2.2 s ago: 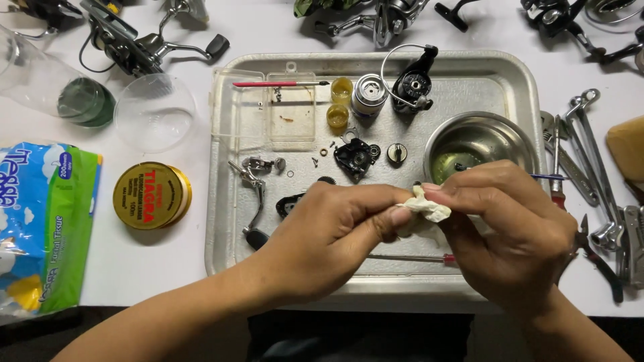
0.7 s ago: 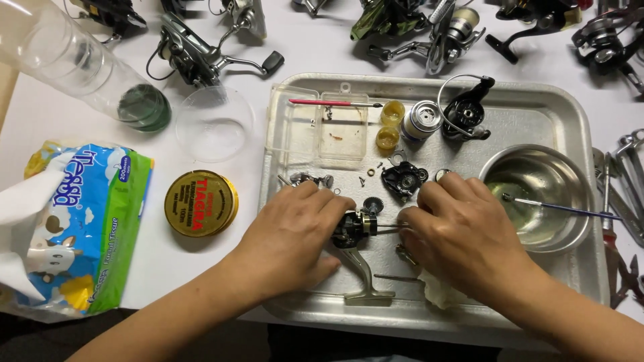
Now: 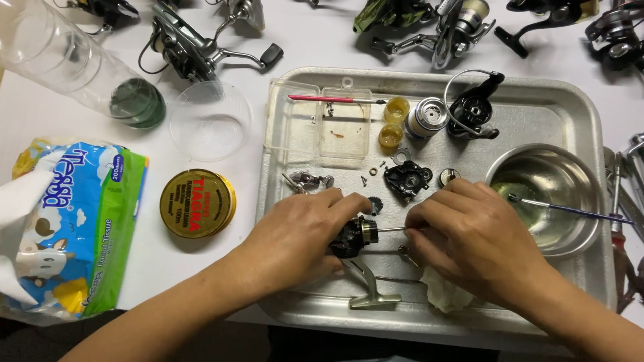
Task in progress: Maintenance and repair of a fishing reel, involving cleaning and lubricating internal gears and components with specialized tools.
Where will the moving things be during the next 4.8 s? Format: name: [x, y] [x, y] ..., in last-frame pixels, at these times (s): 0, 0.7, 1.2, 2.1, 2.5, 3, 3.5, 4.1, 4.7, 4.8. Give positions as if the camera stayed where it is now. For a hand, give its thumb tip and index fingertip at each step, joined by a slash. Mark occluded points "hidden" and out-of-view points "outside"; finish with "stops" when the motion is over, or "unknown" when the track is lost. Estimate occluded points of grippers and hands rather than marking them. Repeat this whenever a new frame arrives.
open spinning reel body with shaft and silver foot: [349, 237] [380, 206] [407, 165] [406, 173] [404, 169] [403, 168] [408, 168] [405, 166] [400, 157] [398, 157]
left hand: [338, 269]/[367, 209] [381, 262]/[409, 166] [401, 210]/[426, 132] [393, 207]/[414, 154] [393, 200]/[408, 151] [393, 198]/[407, 151] [396, 202]/[415, 154] [391, 202]/[407, 156] [384, 188]/[394, 149] [384, 186]/[390, 153]
right hand: [408, 232]/[415, 227] [459, 195]/[460, 190] [484, 161]/[488, 155] [477, 173]/[476, 167] [476, 172]/[473, 171] [472, 174]/[469, 174] [472, 166]/[475, 161] [461, 165]/[466, 163] [448, 165]/[451, 163] [447, 168]/[448, 163]

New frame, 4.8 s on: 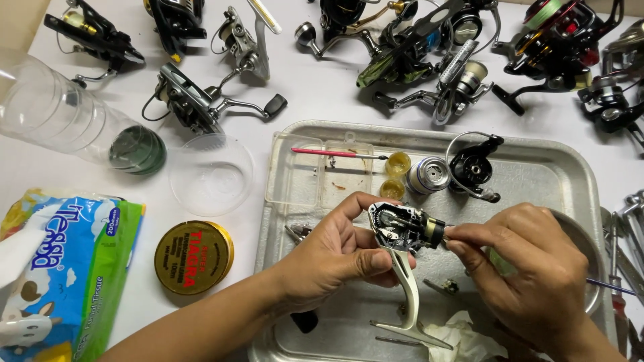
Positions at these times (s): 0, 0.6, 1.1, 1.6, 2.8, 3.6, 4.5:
open spinning reel body with shaft and silver foot: [401, 229] [400, 231] [400, 231] [401, 241] [406, 239] [404, 240] [390, 244]
left hand: [387, 259]/[392, 216] [388, 260]/[389, 220] [388, 255]/[385, 223] [386, 269]/[380, 231] [383, 247]/[413, 220] [384, 247]/[413, 218] [380, 235]/[402, 226]
right hand: [450, 240]/[451, 235] [442, 243]/[447, 241] [436, 256]/[440, 253] [433, 274]/[434, 272] [445, 281]/[446, 283] [445, 277]/[447, 276] [434, 279]/[434, 278]

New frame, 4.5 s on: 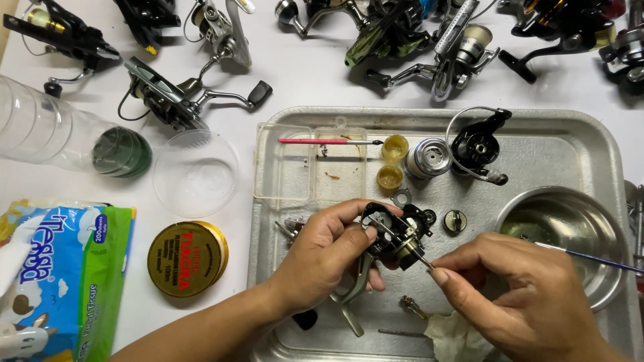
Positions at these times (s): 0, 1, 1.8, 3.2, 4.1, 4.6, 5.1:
open spinning reel body with shaft and silver foot: [388, 237] [408, 228] [409, 238] [422, 275] [421, 275] [426, 276] [427, 273]
left hand: [377, 229]/[401, 217] [378, 234]/[401, 213] [379, 244]/[403, 204] [405, 287]/[427, 246] [407, 289]/[429, 246] [402, 280]/[423, 241] [400, 277]/[420, 239]
right hand: [437, 273]/[437, 272] [447, 264]/[446, 263] [438, 276]/[432, 286] [438, 278]/[446, 276] [438, 282]/[445, 280] [459, 266]/[457, 267] [476, 255]/[460, 255]

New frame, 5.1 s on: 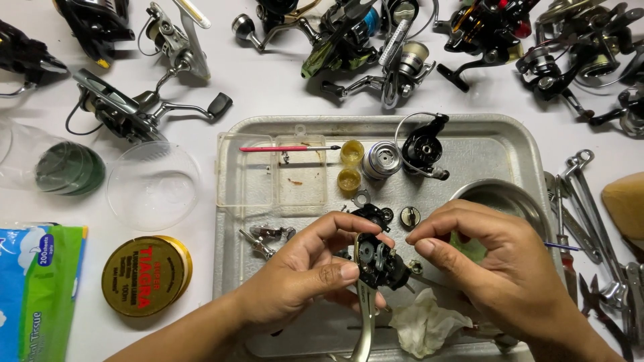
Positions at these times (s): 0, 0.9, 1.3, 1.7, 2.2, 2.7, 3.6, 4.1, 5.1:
open spinning reel body with shaft and silver foot: [379, 263] [382, 264] [381, 267] [379, 266] [365, 252] [355, 240] [359, 236] [358, 229] [357, 229]
left hand: [355, 269]/[373, 234] [355, 266]/[378, 233] [355, 271]/[379, 238] [353, 269]/[377, 236] [338, 255]/[363, 223] [327, 248]/[349, 212] [327, 246]/[344, 209] [321, 240]/[341, 201] [325, 244]/[342, 205]
right hand: [420, 242]/[408, 245] [474, 182]/[472, 177] [537, 139]/[549, 136] [530, 151]/[535, 150] [470, 231]/[453, 230] [432, 271]/[427, 267] [431, 254]/[432, 262] [434, 240]/[433, 245] [422, 245]/[417, 248]

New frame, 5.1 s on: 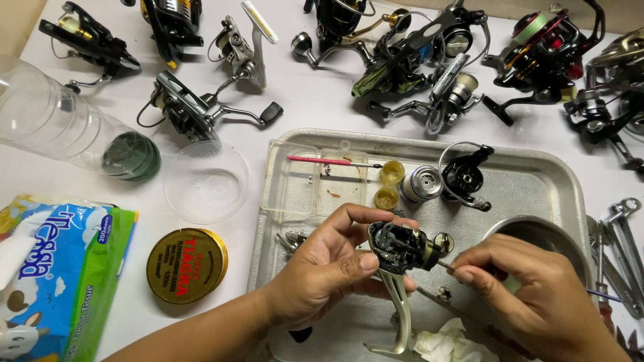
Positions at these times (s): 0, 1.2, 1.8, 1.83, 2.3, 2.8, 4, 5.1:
open spinning reel body with shaft and silver foot: [399, 248] [399, 247] [403, 250] [403, 250] [403, 250] [404, 253] [405, 249] [403, 262]
right hand: [462, 273]/[455, 275] [448, 271]/[451, 270] [454, 279]/[460, 276] [455, 279]/[460, 276] [458, 283]/[465, 283] [458, 292]/[465, 293] [459, 291]/[465, 295] [455, 304]/[477, 294]

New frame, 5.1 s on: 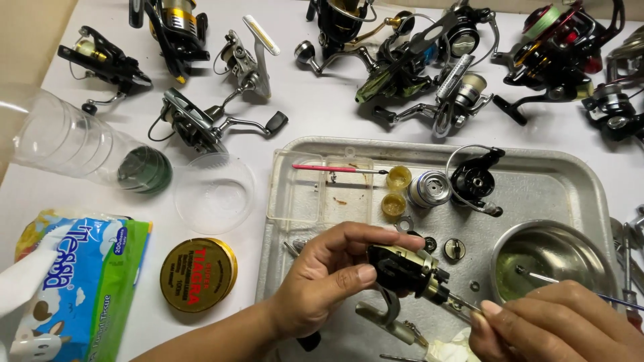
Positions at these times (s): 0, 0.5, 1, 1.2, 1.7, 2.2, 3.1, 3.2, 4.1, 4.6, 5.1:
open spinning reel body with shaft and silver foot: [404, 271] [426, 303] [424, 309] [418, 303] [407, 283] [407, 268] [392, 262] [393, 264] [397, 258] [402, 263] [401, 263]
left hand: [374, 270]/[396, 241] [390, 320]/[399, 295] [402, 347]/[397, 310] [394, 339]/[391, 288] [383, 301]/[388, 260] [376, 277]/[391, 240] [379, 265]/[383, 234] [380, 269]/[384, 235] [377, 266]/[385, 228] [381, 271]/[393, 232] [382, 271]/[392, 232]
right hand: [462, 315]/[484, 304] [487, 284]/[490, 269] [478, 281]/[478, 269] [474, 281]/[478, 272] [470, 292]/[466, 277] [470, 297]/[471, 292] [455, 292]/[454, 285] [456, 290]/[455, 283] [455, 293]/[452, 282] [454, 297]/[453, 287] [451, 299]/[450, 291]

